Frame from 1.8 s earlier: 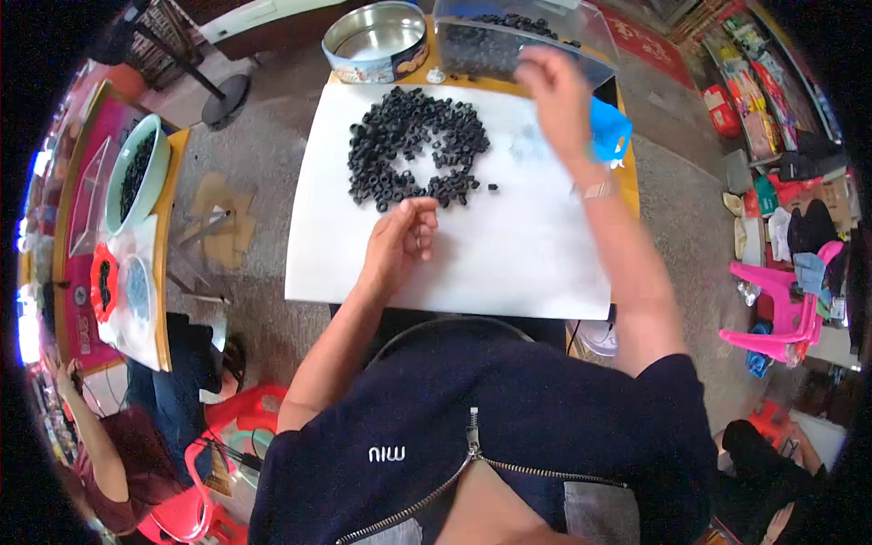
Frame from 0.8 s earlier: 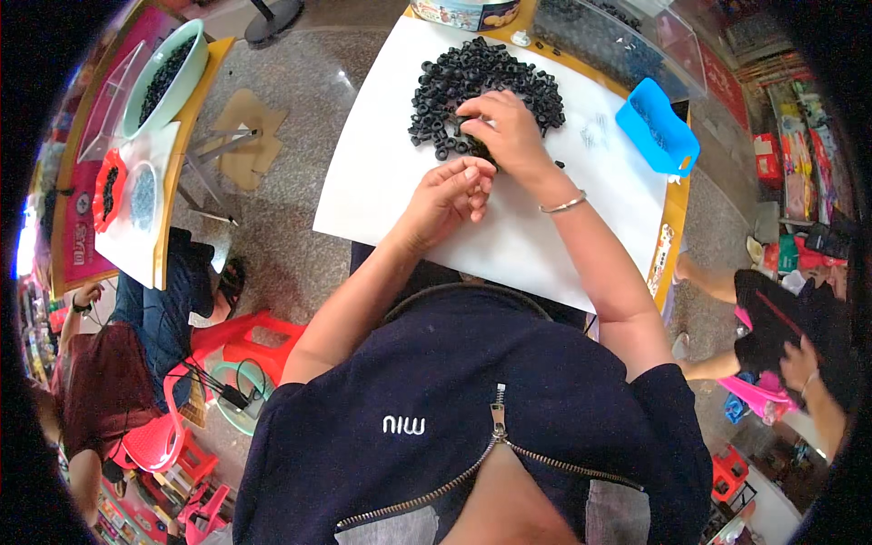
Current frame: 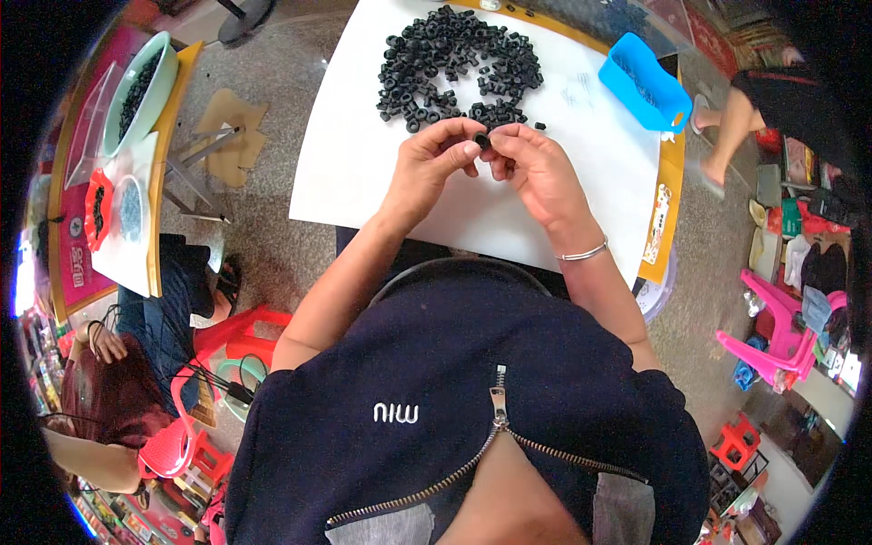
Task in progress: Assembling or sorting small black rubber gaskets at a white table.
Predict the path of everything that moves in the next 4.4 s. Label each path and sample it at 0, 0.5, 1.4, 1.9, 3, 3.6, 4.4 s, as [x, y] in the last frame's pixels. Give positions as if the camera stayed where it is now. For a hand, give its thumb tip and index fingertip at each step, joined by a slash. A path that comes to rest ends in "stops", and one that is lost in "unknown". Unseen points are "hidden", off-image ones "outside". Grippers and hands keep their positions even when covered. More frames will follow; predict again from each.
black rubber gasket: [481, 140] [473, 143] [462, 150] [459, 154] [481, 173] [468, 156] [475, 154]
small black plug insert: hidden hidden [516, 145] [516, 145] hidden [507, 136] [486, 151]
left hand: [475, 146]/[481, 133] [465, 145]/[472, 135] [451, 150]/[462, 141] [449, 153]/[460, 143] [474, 171]/[486, 167] [457, 154]/[471, 143] [463, 150]/[474, 143]
right hand: [499, 139]/[489, 138] [519, 142]/[522, 136] [563, 126]/[568, 115] [574, 106]/[576, 108] [487, 178]/[499, 171] [511, 145]/[513, 136] [491, 157]/[485, 143]

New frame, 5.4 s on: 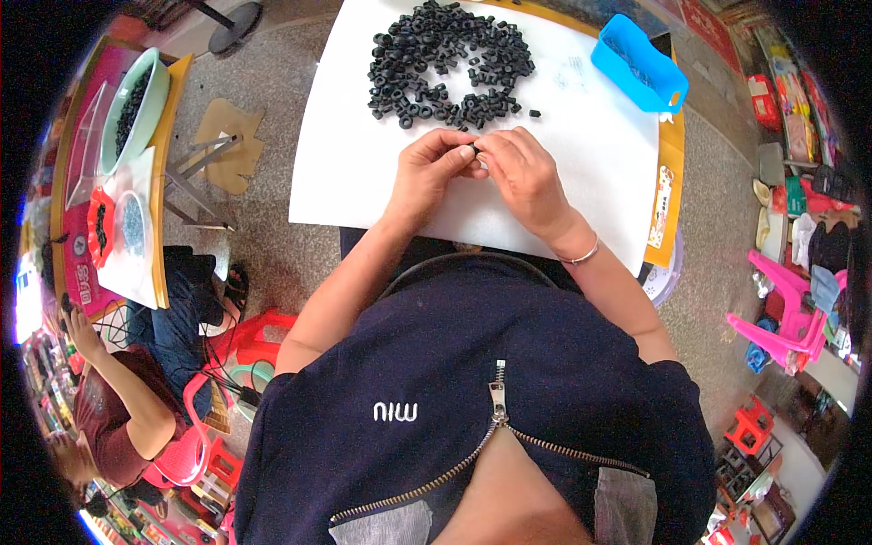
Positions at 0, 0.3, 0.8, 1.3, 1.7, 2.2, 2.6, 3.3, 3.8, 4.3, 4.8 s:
black rubber gasket: [534, 113] [534, 113] [534, 113] [534, 113] [534, 113] hidden hidden [528, 112] [523, 117] [528, 106] [508, 112]
pile of black rubber gaskets: [450, 64] [450, 64] [450, 64] [450, 64] [450, 64] [450, 64] [450, 64] [460, 65] [465, 72] [472, 57] [458, 59]
left hand: [467, 150]/[474, 141] [471, 150]/[479, 143] [464, 150]/[475, 153] [463, 133]/[487, 143] [442, 124]/[476, 126] [448, 129]/[477, 128] [449, 128]/[478, 127] [423, 48]/[400, 29] [436, 61]/[444, 53] [470, 62]/[479, 46] [500, 132]/[495, 94]
right hand: [487, 160]/[483, 147] [481, 164]/[481, 150] [468, 143]/[461, 132] [485, 152]/[483, 140] outside [511, 90]/[504, 67] [535, 109]/[528, 95] [541, 120]/[537, 113] [536, 126]/[530, 121] [533, 119]/[532, 102] [519, 122]/[518, 107]

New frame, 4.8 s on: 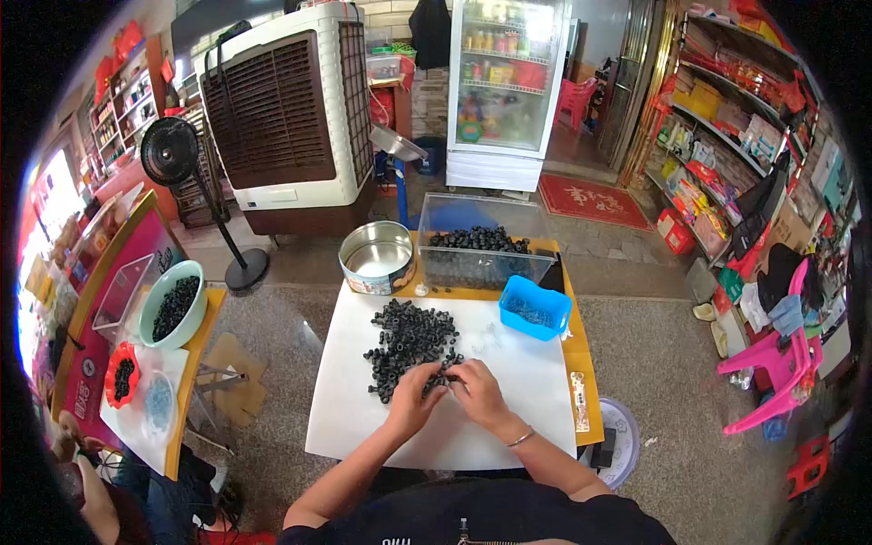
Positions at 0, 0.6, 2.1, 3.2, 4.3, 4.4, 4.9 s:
black rubber gasket: [447, 377] [471, 386] [443, 407] stops
left hand: [445, 392]/[438, 367] [441, 399]/[428, 365] [436, 404]/[446, 399] stops
right hand: [456, 383]/[452, 373] [475, 390]/[472, 382] [479, 400]/[477, 395] [471, 387]/[466, 382] [487, 373]/[488, 368] [475, 374]/[473, 368] [470, 389]/[463, 382]

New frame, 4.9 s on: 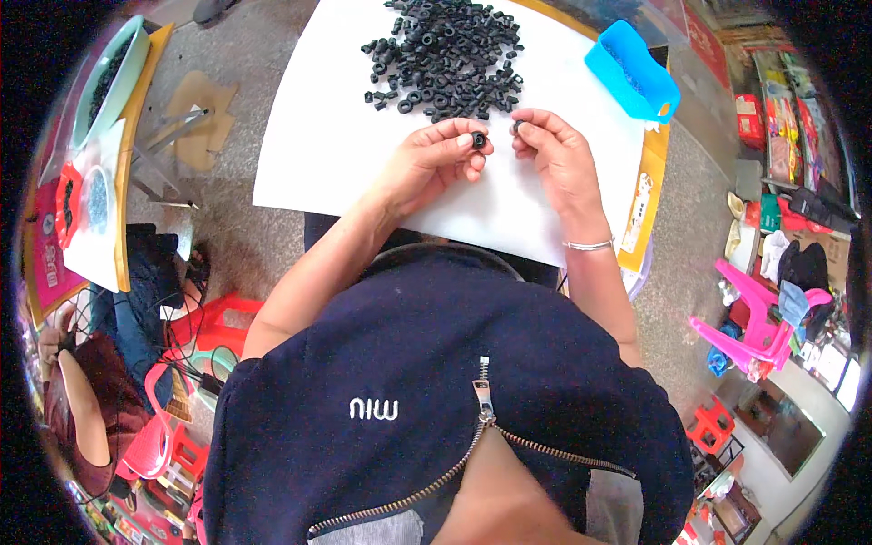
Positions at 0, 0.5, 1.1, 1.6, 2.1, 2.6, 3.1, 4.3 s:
small black plug insert: [518, 127] [491, 141] [491, 138] [494, 139] [498, 140] hidden hidden hidden
left hand: [465, 136]/[484, 131] [470, 136]/[486, 133] [469, 133]/[483, 128] [472, 137]/[485, 133] [472, 135]/[485, 133] [473, 137]/[487, 134] [482, 143]/[492, 141] [495, 140]/[510, 160]
right hand: [522, 131]/[513, 118] [495, 149]/[492, 130] [497, 146]/[494, 132] [500, 152]/[494, 135] [505, 144]/[502, 135] [500, 152]/[498, 135] [491, 165]/[497, 146] [495, 136]/[481, 133]

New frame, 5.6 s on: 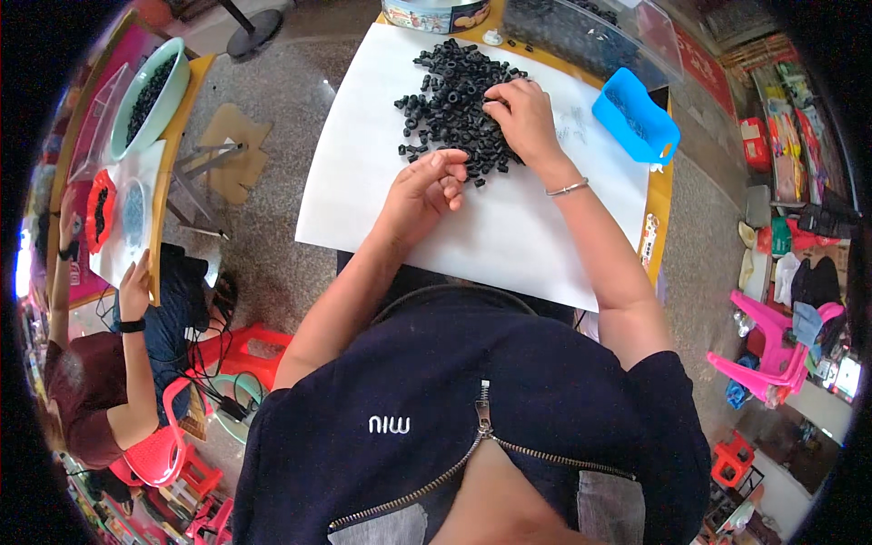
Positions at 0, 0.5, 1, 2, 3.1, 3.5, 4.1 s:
black rubber gasket: hidden [460, 167] [457, 165] [441, 163] [467, 179] [462, 181] [479, 177]
left hand: [437, 153]/[463, 155] [448, 160]/[463, 154] [447, 164]/[453, 152] [433, 166]/[441, 152] [456, 179]/[466, 168] [456, 180]/[465, 170] [471, 176]/[481, 169]
right hand: [489, 105]/[490, 93] [470, 173]/[463, 157] [529, 172]/[527, 163] [508, 169]/[506, 161] [537, 187]/[537, 180] [585, 147]/[592, 143] [537, 173]/[534, 169]

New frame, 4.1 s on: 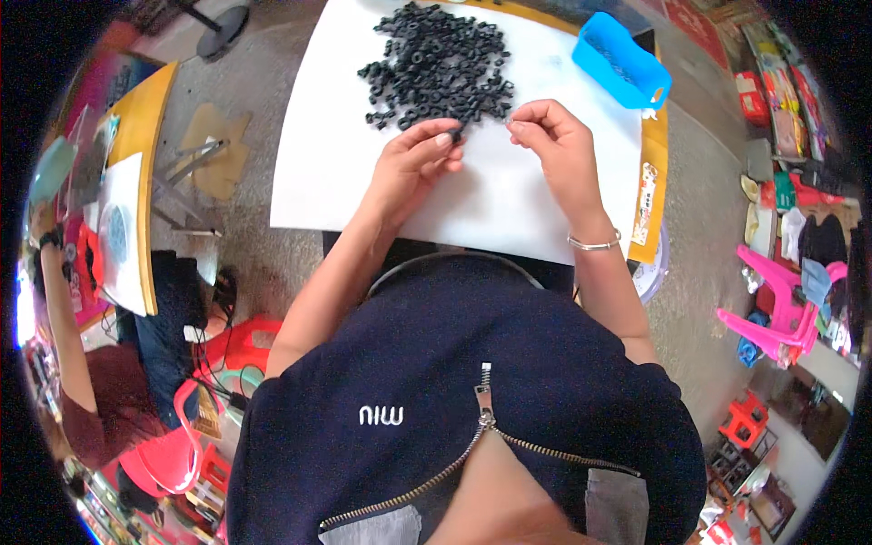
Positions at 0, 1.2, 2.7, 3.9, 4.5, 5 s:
black rubber gasket: [454, 136] [450, 145] [468, 148] [470, 154] [467, 158] [470, 162]
small black plug insert: hidden [532, 113] [483, 147] [482, 151] hidden hidden
left hand: [444, 136]/[456, 128] [436, 145]/[450, 132] [454, 144]/[465, 136] [455, 149]/[469, 142] [452, 152]/[467, 152] [454, 153]/[467, 150]
right hand: [515, 125]/[512, 121] [535, 121]/[537, 108] [487, 150]/[482, 140] [487, 158]/[482, 147] stops

